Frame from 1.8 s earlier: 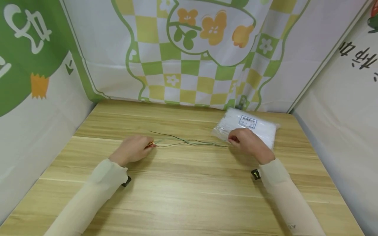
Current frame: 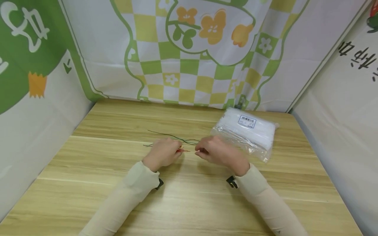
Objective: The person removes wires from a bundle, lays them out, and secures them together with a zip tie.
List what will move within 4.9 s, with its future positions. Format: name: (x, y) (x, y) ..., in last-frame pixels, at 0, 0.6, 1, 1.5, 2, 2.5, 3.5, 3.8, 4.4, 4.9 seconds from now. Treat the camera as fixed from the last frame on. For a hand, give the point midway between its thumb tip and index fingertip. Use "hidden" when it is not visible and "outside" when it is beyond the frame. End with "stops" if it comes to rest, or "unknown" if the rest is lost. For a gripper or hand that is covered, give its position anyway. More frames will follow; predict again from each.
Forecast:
red wire: hidden (188, 153) (190, 152) (190, 155) (180, 146) (177, 143) (186, 138) stops
bundle of colored wires: (180, 150) (181, 152) (181, 152) (186, 155) (177, 144) (167, 138) (151, 131) (146, 134) (148, 134) (149, 136)
left hand: (175, 152) (176, 153) (176, 154) (184, 158) (175, 148) (165, 142) (153, 137) (152, 138) (146, 136) (147, 139)
right hand: (191, 153) (189, 153) (194, 152) (191, 155) (195, 150) (203, 145) (216, 140) (217, 139) (219, 138) (220, 138)

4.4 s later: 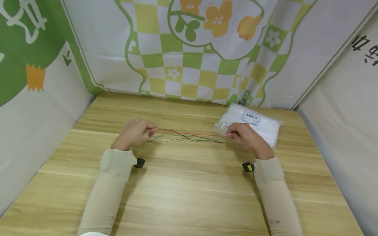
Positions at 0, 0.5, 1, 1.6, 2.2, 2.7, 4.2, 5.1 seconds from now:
bundle of colored wires: (149, 130) (150, 132) (150, 133) (151, 134) (145, 129) (143, 128) (161, 134) (179, 145)
left hand: (146, 132) (148, 135) (150, 138) (150, 139) (145, 135) (144, 134) (158, 137) (169, 145)
right hand: (222, 136) (223, 136) (219, 139) (216, 140) (216, 140) (219, 138) (214, 135) (197, 145)

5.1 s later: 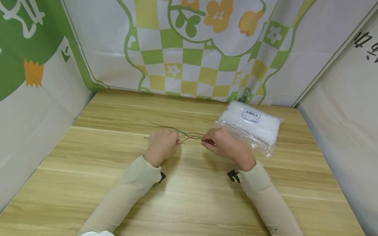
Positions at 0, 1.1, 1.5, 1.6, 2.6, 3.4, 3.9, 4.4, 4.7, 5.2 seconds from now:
gray-brown wire: hidden (191, 148) (192, 148) (191, 144) (191, 138) (190, 137) (190, 138) (186, 137) stops
bundle of colored wires: (178, 142) (186, 147) (187, 147) (183, 143) (179, 135) (177, 134) (179, 136) (175, 128) (177, 129) (172, 126)
left hand: (169, 142) (178, 148) (180, 148) (178, 147) (178, 139) (173, 139) (175, 142) (170, 134) (172, 135) (168, 130)
right hand: (197, 143) (191, 148) (192, 148) (198, 145) (209, 138) (211, 138) (214, 136) (215, 137) (206, 140) (210, 138)

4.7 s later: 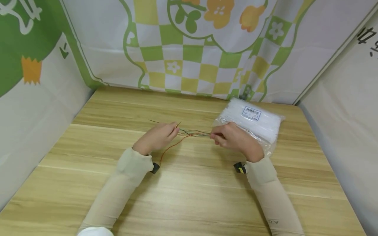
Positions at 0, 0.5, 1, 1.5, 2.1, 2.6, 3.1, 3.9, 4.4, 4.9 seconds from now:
gray-brown wire: (186, 134) (185, 135) (186, 134) (187, 134) (187, 135) (190, 134) (191, 132) (193, 129) stops
bundle of colored wires: (177, 127) (172, 124) (175, 124) (175, 125) (177, 128) (178, 130) (170, 132) (158, 125) (155, 123) (155, 124)
left hand: (172, 133) (168, 128) (173, 131) (172, 129) (169, 132) (177, 134) (167, 136) (154, 129) (148, 126) (148, 128)
right hand: (206, 138) (210, 136) (215, 134) (219, 135) (220, 135) (219, 135) (224, 132) (227, 131) stops

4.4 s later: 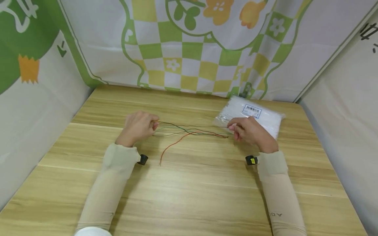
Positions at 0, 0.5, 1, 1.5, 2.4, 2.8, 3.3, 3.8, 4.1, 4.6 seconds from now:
gray-brown wire: (191, 126) (192, 127) (190, 129) (187, 133) (185, 136) stops
bundle of colored wires: (155, 122) (154, 123) (154, 126) (155, 129) (148, 125) (155, 127) (164, 131) (173, 135) (178, 138) (184, 143)
left hand: (147, 125) (147, 127) (150, 131) (151, 132) (144, 130) (152, 130) (158, 134) (166, 138) (172, 142) (177, 146)
right hand: (224, 129) (226, 128) (222, 128) (217, 131) (214, 135) (214, 133) (211, 133) (206, 136) (199, 139) (192, 144)

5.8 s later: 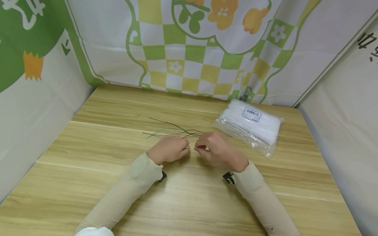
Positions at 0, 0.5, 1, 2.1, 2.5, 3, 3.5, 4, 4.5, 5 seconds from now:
yellow wire: (188, 147) (190, 147) (190, 139) (191, 129) (191, 131) (190, 132) stops
left hand: (180, 150) (181, 148) (178, 144) (159, 130) (157, 133) (154, 132) (156, 135) (156, 136) (155, 139) (152, 134)
right hand: (191, 148) (187, 148) (204, 137) (222, 130) (218, 133) (219, 133) (216, 134) (213, 136) stops

